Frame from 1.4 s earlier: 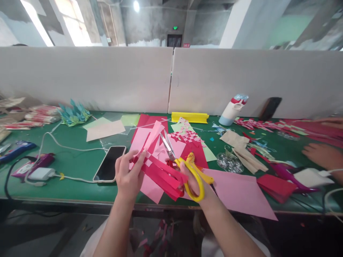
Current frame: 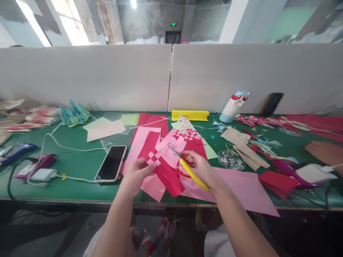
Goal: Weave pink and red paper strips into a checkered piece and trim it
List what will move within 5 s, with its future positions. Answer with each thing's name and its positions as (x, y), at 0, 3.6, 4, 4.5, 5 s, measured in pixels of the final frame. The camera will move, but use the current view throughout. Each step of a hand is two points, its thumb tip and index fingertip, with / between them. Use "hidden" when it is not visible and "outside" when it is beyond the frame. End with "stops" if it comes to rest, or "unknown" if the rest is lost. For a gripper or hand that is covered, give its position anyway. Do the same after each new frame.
yellow and red handled scissors: (184, 164) hidden (169, 179) stops
pink and red woven paper piece: (158, 161) (139, 152) (137, 155) stops
left hand: (158, 163)/(155, 162) (142, 152)/(139, 156) stops

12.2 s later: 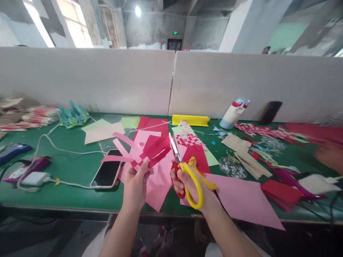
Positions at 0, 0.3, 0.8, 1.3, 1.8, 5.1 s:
yellow and red handled scissors: (181, 167) (191, 162) (192, 158) (200, 156) (186, 182) outside
pink and red woven paper piece: (140, 158) (157, 163) (162, 166) (155, 163) (148, 161) (145, 233)
left hand: (149, 160)/(148, 161) (166, 167)/(163, 169) (171, 170)/(167, 171) (161, 165)/(157, 170) (154, 164)/(149, 162) (157, 245)/(153, 249)
right hand: (176, 174)/(175, 167) (179, 162)/(183, 164) (176, 164)/(184, 169) (186, 162)/(194, 167) (181, 194)/(179, 177) outside

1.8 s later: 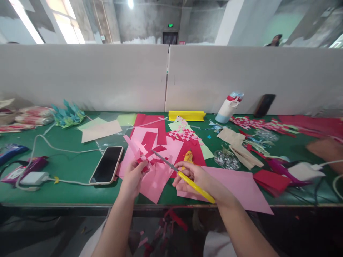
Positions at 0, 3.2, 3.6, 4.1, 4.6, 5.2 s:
yellow and red handled scissors: (181, 175) outside stops
pink and red woven paper piece: (145, 156) (144, 223) stops
left hand: (150, 159)/(146, 158) (155, 233)/(151, 237) (155, 235)/(152, 239) (155, 236)/(151, 240) stops
right hand: (176, 186)/(175, 171) (188, 256)/outside outside outside outside outside

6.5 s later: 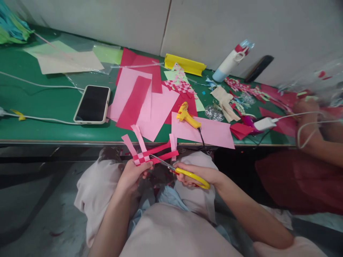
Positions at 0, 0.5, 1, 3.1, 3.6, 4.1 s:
yellow and red handled scissors: (178, 171) (179, 170) (196, 167) hidden (179, 178) (183, 175)
pink and red woven paper piece: (144, 156) (143, 156) (145, 156) (164, 168) (166, 169) (161, 165)
left hand: (154, 163)/(150, 166) (154, 163)/(150, 166) (156, 163)/(154, 164) (160, 157)/(156, 160) (166, 159)/(162, 162) (159, 154)/(154, 156)
right hand: (176, 164)/(178, 178) (176, 164)/(181, 178) (196, 175)/(187, 169) unknown

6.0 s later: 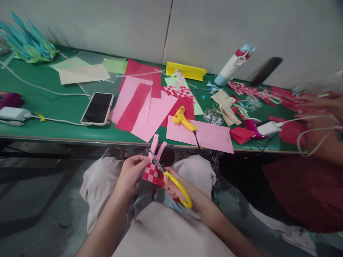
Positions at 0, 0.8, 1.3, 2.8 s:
yellow and red handled scissors: hidden (165, 175) (165, 175) (187, 145)
pink and red woven paper piece: (152, 171) (152, 171) (153, 172) (142, 117)
left hand: (152, 158)/(149, 162) (153, 159)/(150, 162) (154, 160)/(152, 163) (153, 113)/(153, 114)

